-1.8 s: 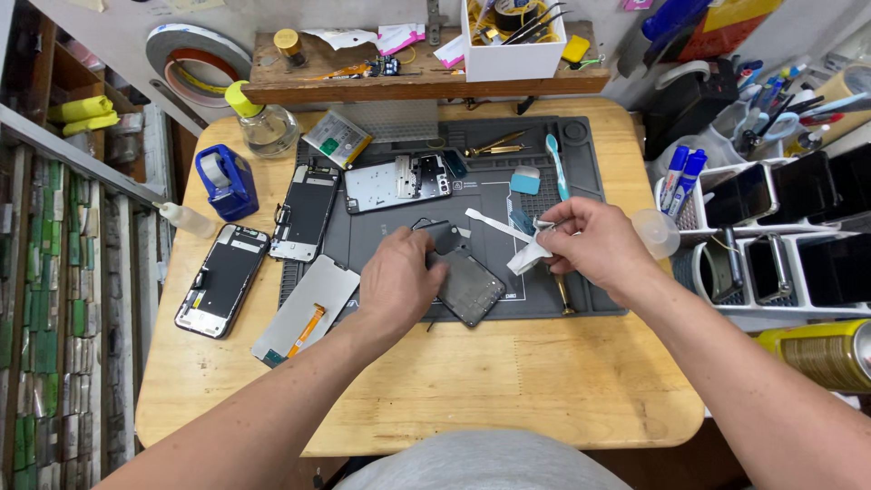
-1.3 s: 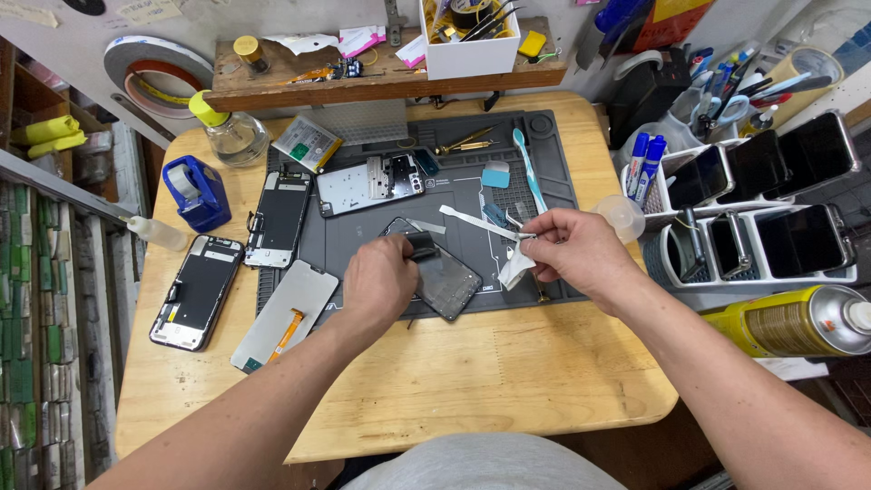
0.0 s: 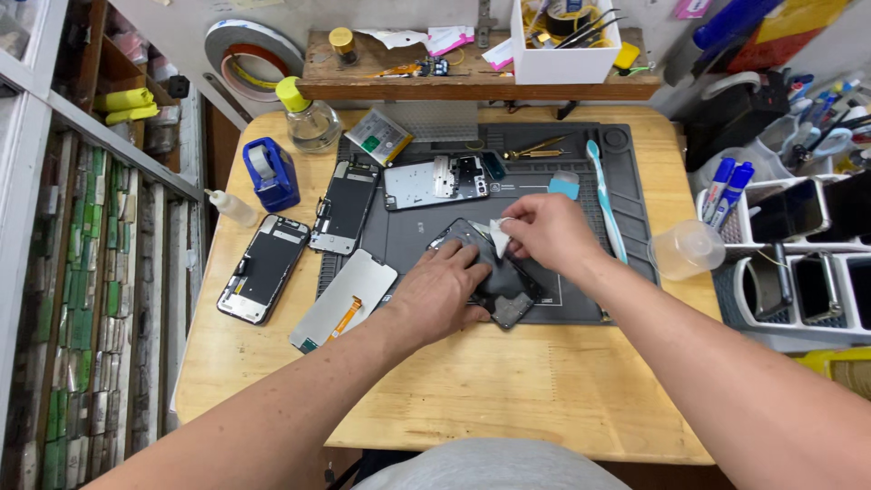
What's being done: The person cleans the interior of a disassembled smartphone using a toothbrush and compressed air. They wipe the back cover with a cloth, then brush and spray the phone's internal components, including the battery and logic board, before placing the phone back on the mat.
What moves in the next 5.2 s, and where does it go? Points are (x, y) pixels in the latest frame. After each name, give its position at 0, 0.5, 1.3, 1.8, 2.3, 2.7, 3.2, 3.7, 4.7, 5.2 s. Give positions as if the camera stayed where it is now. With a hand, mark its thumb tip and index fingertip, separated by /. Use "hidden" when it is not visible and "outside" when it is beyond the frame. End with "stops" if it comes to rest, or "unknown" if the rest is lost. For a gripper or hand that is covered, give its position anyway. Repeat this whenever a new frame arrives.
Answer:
dark phone chassis with black film: (493, 278) (492, 282) (493, 279) (489, 279) (491, 278) (489, 275) (502, 290) (505, 262) stops
small white cloth: (499, 237) (468, 236) (489, 257) (502, 270) (510, 272) (537, 285) (593, 262) (571, 258) (514, 248) (517, 246)
left hand: (483, 320)/(483, 274) (465, 341)/(475, 273) (468, 336)/(481, 270) (466, 338)/(479, 267) (466, 338)/(480, 270) (467, 339)/(483, 263) (466, 309)/(515, 265) (495, 299)/(494, 254) (492, 300)/(491, 267) (494, 299)/(497, 265)
right hand: (503, 227)/(503, 223) (471, 230)/(479, 223) (474, 230)/(482, 223) (502, 257)/(508, 251) (503, 255)/(510, 252) (533, 272)/(539, 272) (602, 249)/(606, 243) (575, 249)/(573, 237) (518, 235)/(523, 234) (520, 234)/(522, 232)

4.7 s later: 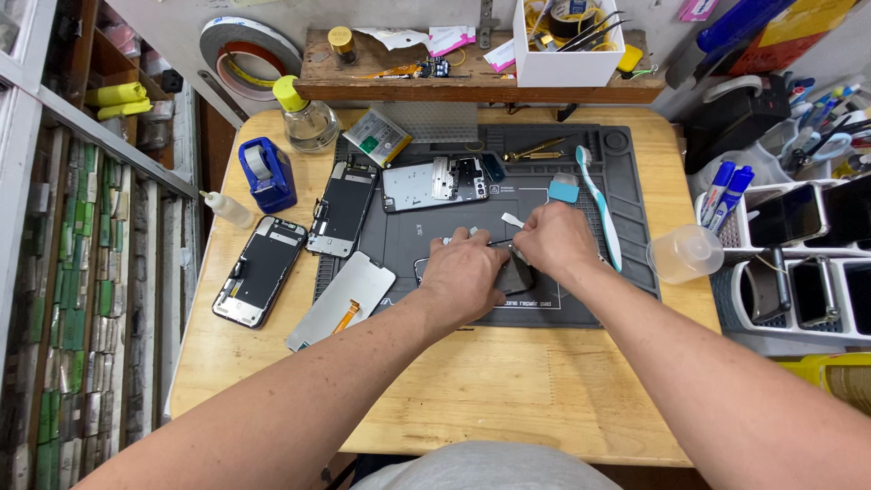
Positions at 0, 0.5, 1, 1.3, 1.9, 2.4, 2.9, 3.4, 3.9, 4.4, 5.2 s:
dark phone chassis with black film: (504, 269) (508, 271) (510, 268) (509, 269) (519, 269) (486, 292) (481, 289) (487, 290) (485, 291) (485, 292) (524, 296)
small white cloth: (519, 252) (522, 250) (561, 310) (543, 301) (569, 316) (620, 316) (603, 321) (588, 334) (597, 342) (602, 350) (597, 342)
left hand: (497, 305)/(497, 271) (499, 304)/(502, 269) (498, 302)/(503, 265) (498, 304)/(501, 263) (502, 301)/(501, 249) (511, 236)/(507, 222) (426, 240)/(411, 249) (446, 258)/(420, 244) (440, 254)/(430, 253) (438, 255)/(413, 239) (490, 281)/(485, 256)
right hand: (523, 239)/(528, 237) (525, 238)/(527, 236) (552, 290)/(559, 292) (538, 292)/(544, 287) (558, 309)/(559, 305) (590, 306)/(589, 302) (568, 307)/(568, 307) (562, 317)/(559, 302) (568, 322)/(561, 311) (568, 323)/(564, 315) (570, 320)/(567, 295)

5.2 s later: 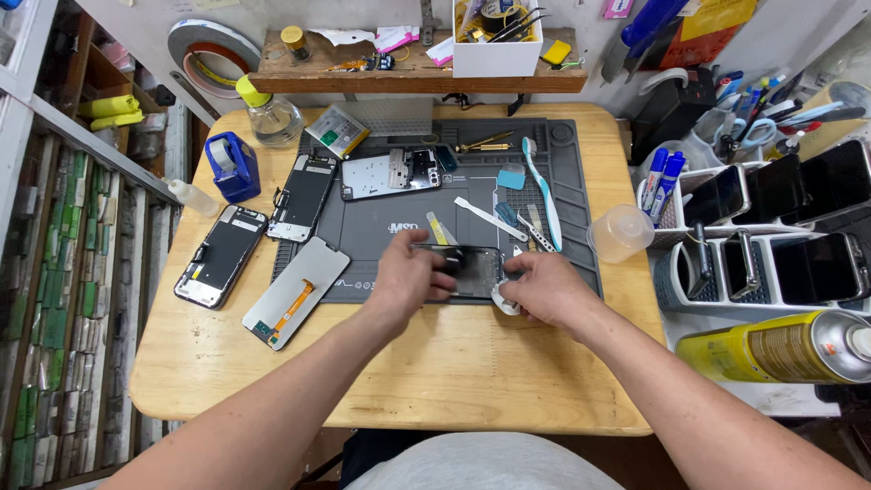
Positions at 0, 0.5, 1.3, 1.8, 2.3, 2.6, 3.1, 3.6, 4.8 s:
dark phone chassis with black film: (460, 271) (442, 270) (427, 210) (419, 190) (385, 186) (385, 194) (388, 160) (434, 147) (440, 153)
small white cloth: (505, 298) (499, 294) (454, 265) (442, 157) (445, 170) (477, 164) stops
left hand: (426, 256)/(425, 235) (384, 251)/(373, 246) (417, 186)/(413, 159) (386, 175)/(394, 132) (352, 161)/(363, 126) (352, 165)/(361, 135) (377, 139)/(369, 109) (407, 181)/(416, 175) (420, 181)/(420, 196)
right hand: (501, 291)/(503, 270) (497, 290)/(501, 269) (465, 268)/(466, 237) (472, 167)/(473, 164) (474, 180)/(472, 192) (519, 175)/(524, 155) (447, 167)/(423, 172) (486, 163)/(462, 162) (486, 169)/(468, 165)

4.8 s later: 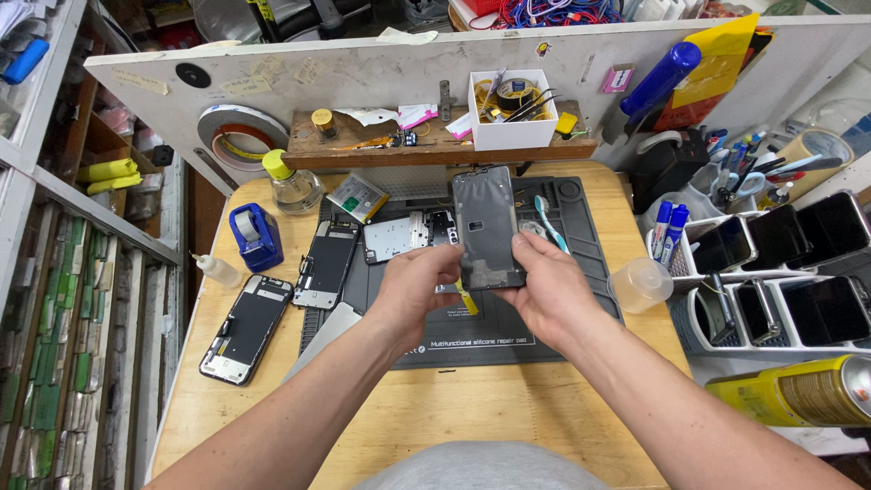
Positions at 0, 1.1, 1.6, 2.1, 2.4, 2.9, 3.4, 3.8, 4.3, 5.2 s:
dark phone chassis with black film: (487, 227) (443, 299) (450, 299) (443, 298) (464, 324) (464, 324) (464, 324) (464, 324) (433, 294) (456, 227)
silver-backed phone screen with orange cable: (327, 336) (327, 336) (328, 336) (324, 340) (300, 280) (397, 254) (416, 265) (334, 368) (329, 380) (351, 371)
left hand: (459, 249)/(458, 262) (450, 326)/(441, 323) (363, 359)/(327, 323) (366, 338)/(353, 324) (326, 242)/(397, 259) (451, 280)/(395, 223) (409, 256)/(414, 257) (335, 343)/(339, 343) (324, 358)/(317, 355) (432, 246)/(443, 232)
right hand: (520, 235)/(499, 231) (452, 350)/(470, 283) (476, 353)/(474, 292) (456, 297)/(458, 270) (426, 258)/(412, 258) (451, 251)/(445, 259) (465, 253)/(458, 260) (507, 268)/(510, 261) (464, 351)/(473, 286) (519, 254)/(473, 260)

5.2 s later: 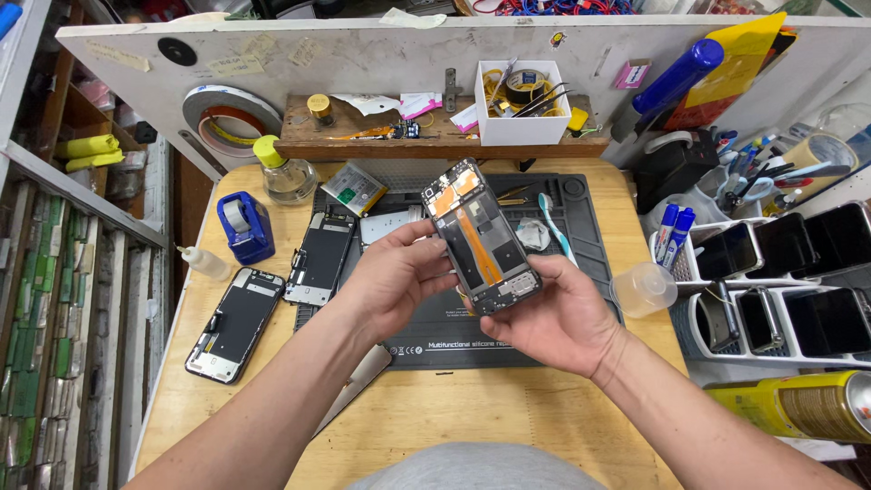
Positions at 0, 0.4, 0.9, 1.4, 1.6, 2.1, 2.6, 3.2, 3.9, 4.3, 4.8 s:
dark phone chassis with black film: (480, 237) (481, 236) (482, 236) (484, 250) (477, 234) (495, 248) (456, 255) (642, 264) outside outside outside
blue and white toothbrush: (557, 227) (557, 227) (557, 227) (557, 227) (557, 227) (557, 227) (567, 237) (651, 243) outside outside outside
left hand: (439, 242)/(451, 227) (440, 233)/(450, 218) (438, 223)/(444, 211) (436, 243)/(446, 244) (437, 238)/(438, 247) (494, 237)/(498, 224) (466, 234)/(471, 226) (609, 227)/(609, 240) (856, 330)/(863, 333) outside (842, 306)/(859, 295)
right hand: (532, 255)/(482, 259) (539, 243)/(480, 254) (542, 232)/(474, 254) (524, 218)/(472, 256) (494, 235)/(487, 255) (523, 209)/(525, 194) (572, 251)/(578, 228) (645, 264)/(634, 261) outside outside outside

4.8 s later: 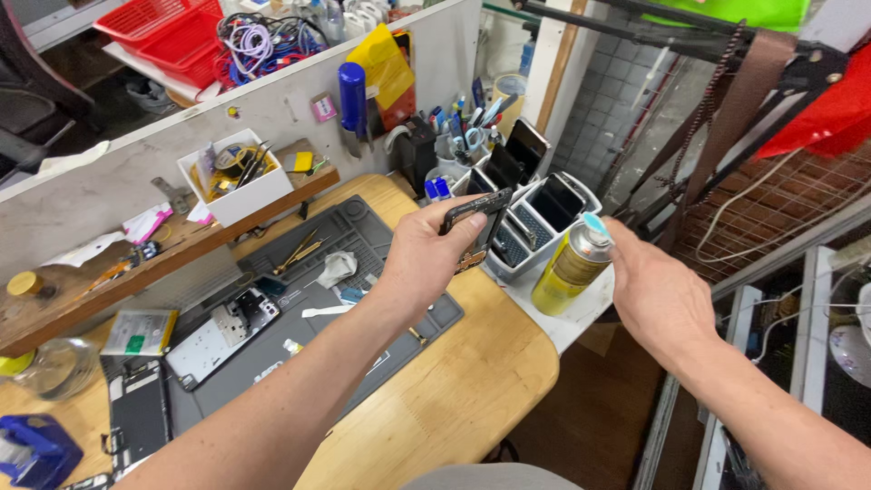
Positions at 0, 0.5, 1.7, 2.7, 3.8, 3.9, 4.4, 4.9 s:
dark phone chassis with black film: (476, 229) (412, 230) (412, 240) (415, 226) (474, 281) (482, 284) (493, 289) (490, 289)
blue and white toothbrush: (606, 235) (480, 184) (422, 217) (474, 187) (629, 233) (615, 240) (607, 249) (604, 250)
left hand: (481, 221)/(490, 206) (422, 238)/(430, 218) (415, 230)/(427, 216) (419, 230)/(426, 207) (448, 224)/(467, 226) (455, 226)/(474, 229) (470, 229)/(491, 234) (474, 229)/(489, 236)
right hand: (605, 252)/(596, 217) (485, 216)/(466, 161) (455, 237)/(426, 194) (477, 218)/(458, 172) (634, 255)/(628, 220) (622, 262)/(618, 224) (615, 269)/(604, 233) (613, 270)/(601, 235)

